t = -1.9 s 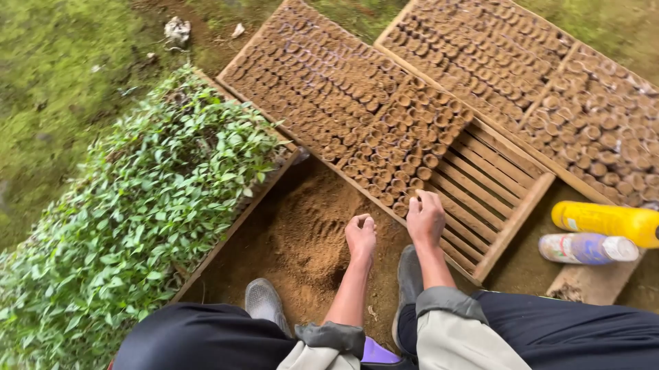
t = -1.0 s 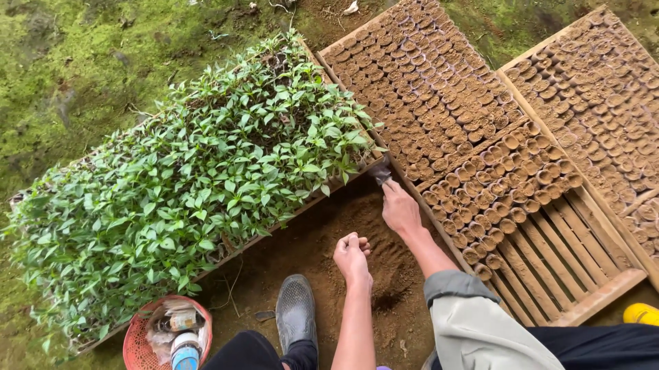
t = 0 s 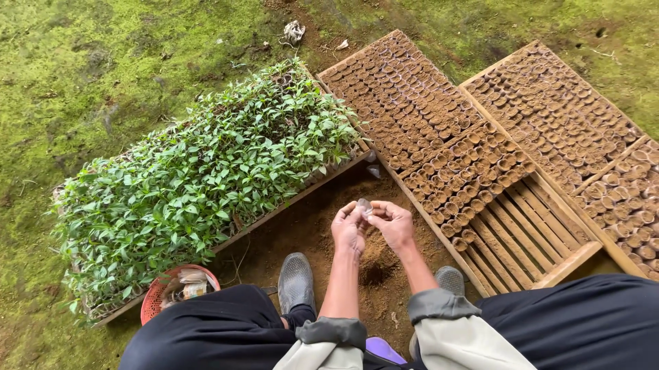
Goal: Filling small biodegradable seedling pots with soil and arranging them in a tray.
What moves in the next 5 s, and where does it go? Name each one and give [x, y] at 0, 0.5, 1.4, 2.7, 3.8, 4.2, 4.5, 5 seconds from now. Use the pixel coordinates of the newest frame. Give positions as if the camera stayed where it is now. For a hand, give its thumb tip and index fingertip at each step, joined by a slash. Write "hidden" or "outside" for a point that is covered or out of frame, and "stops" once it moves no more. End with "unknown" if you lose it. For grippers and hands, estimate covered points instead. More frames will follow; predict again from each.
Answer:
small translucent seedling pot: [364, 207] [370, 210] [362, 218] [353, 219] [356, 219] [357, 220] [349, 216] [344, 209]
left hand: [361, 205]/[354, 203] [362, 205]/[355, 198] [356, 209]/[358, 210] [344, 214]/[346, 213] [346, 215]/[348, 215] [351, 216]/[353, 215] [342, 215]/[344, 215] [333, 205]/[340, 205]
right hand: [365, 219]/[371, 202] [375, 211]/[377, 206] [364, 225]/[367, 220] [362, 217]/[358, 211] [363, 226]/[362, 218] [361, 221]/[361, 221] [374, 211]/[371, 211] [363, 254]/[361, 252]

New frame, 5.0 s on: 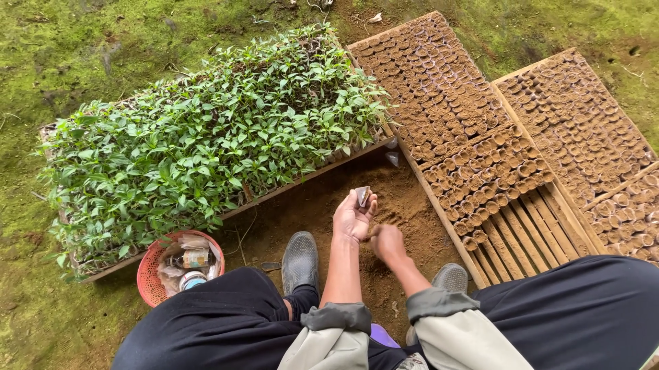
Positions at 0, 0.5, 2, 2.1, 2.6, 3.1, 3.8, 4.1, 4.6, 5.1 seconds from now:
right hand: [370, 244]/[368, 242] [381, 192]/[380, 184] [376, 207]/[375, 200] [364, 223]/[369, 221] [379, 214]/[378, 207] [379, 189]/[373, 181] [381, 196]/[378, 191] [368, 237]/[370, 230] [390, 204]/[390, 197] [376, 188]/[371, 181]

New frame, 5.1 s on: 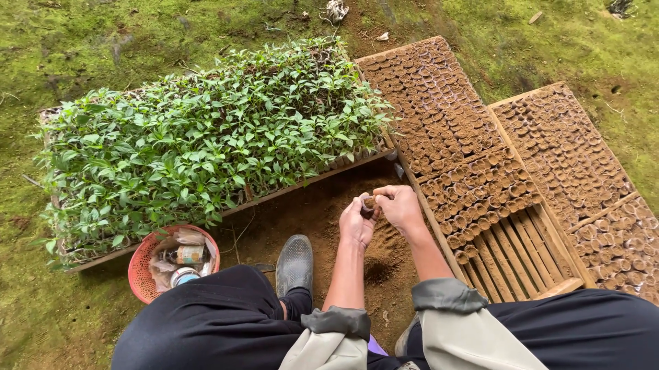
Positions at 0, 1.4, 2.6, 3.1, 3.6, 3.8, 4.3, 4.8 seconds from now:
right hand: [378, 199]/[373, 192] [377, 223]/[378, 215] [358, 244]/[361, 242] [379, 221]/[380, 214] [373, 199]/[367, 193] [372, 197]/[374, 190] [365, 235]/[367, 232] [373, 224]/[374, 218]

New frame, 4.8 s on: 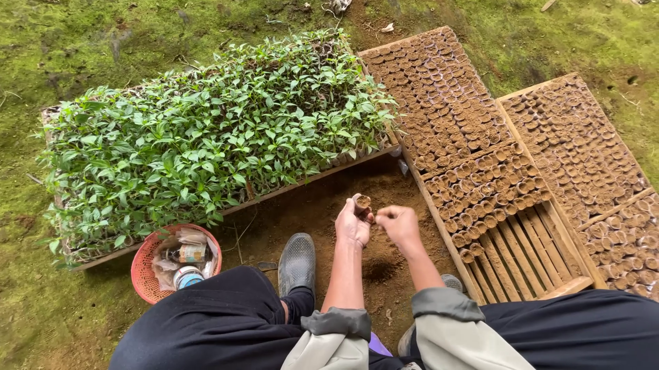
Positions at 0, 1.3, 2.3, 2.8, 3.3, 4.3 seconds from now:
small translucent seedling pot: [362, 206] [390, 212] [493, 245] [491, 246] [485, 251] [485, 251]
small translucent seedling pot: [403, 166] [403, 166] [403, 166] [403, 166] [403, 166] [391, 197]
left hand: [346, 197]/[357, 193] [376, 204]/[385, 200] [463, 240]/[460, 241] [459, 239]/[456, 240] [422, 224]/[414, 217] [372, 203]/[376, 201]
right hand: [376, 221]/[376, 215] [392, 205]/[400, 202] [502, 242]/[504, 240] [498, 244]/[502, 239] [465, 213]/[466, 210] [398, 197]/[396, 199]

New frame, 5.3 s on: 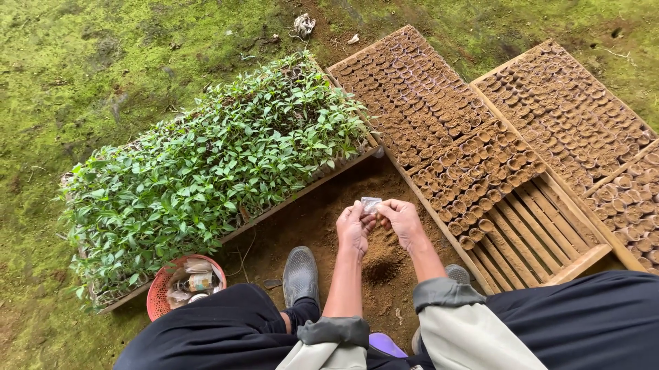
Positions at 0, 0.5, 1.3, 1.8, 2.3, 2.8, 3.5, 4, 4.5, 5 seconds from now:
small translucent seedling pot: [370, 206] [373, 215] [372, 212] [376, 204] [362, 214] [344, 216] [351, 213] [353, 214] [360, 216] [362, 221]
left hand: [356, 200]/[360, 207] [360, 197]/[365, 209] [364, 209]/[361, 205] [375, 214]/[370, 205] [356, 216]/[356, 214] [338, 220]/[339, 220] [347, 217]/[347, 217] [354, 218]/[355, 216] [356, 217]/[358, 215] [345, 221]/[351, 224]
right hand: [377, 205]/[376, 208] [374, 202]/[379, 216] [374, 213]/[376, 214] [378, 209]/[379, 213] [372, 213]/[372, 216] [353, 253]/[355, 246] [355, 216]/[353, 208] [360, 216]/[354, 205] [369, 222]/[360, 213] [364, 221]/[363, 220]

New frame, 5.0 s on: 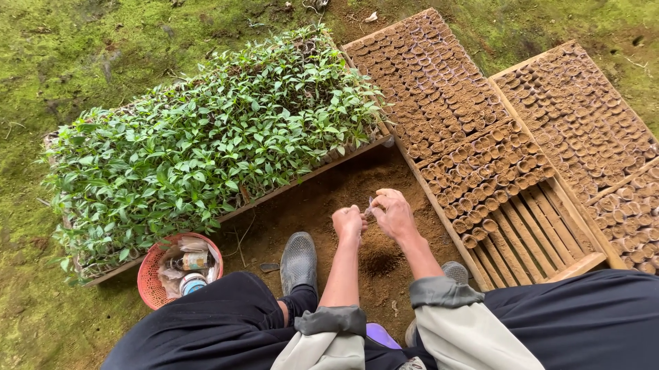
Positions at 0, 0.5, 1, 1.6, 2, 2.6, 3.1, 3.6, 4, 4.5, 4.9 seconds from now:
small translucent seedling pot: [370, 211] [359, 203] [351, 193] [351, 198] [358, 199] [367, 202] [367, 202] [370, 206] [370, 204] [358, 200] [353, 192]
left hand: [353, 209]/[358, 212] [354, 195]/[358, 192] [344, 188]/[348, 181] [341, 191]/[347, 184] [348, 192]/[352, 189] [357, 194]/[359, 191] [359, 195]/[361, 192] [361, 196]/[362, 194] [363, 197]/[362, 193] [346, 193]/[349, 187] [340, 188]/[343, 185]
right hand: [375, 211]/[374, 210] [379, 199]/[378, 194] [366, 191]/[370, 169] [364, 233]/[361, 235] [382, 194]/[382, 191] [378, 195]/[373, 188] [379, 200]/[370, 194] [381, 207]/[372, 199] [375, 206]/[373, 203] [377, 193]/[377, 188] [350, 220]/[354, 215]

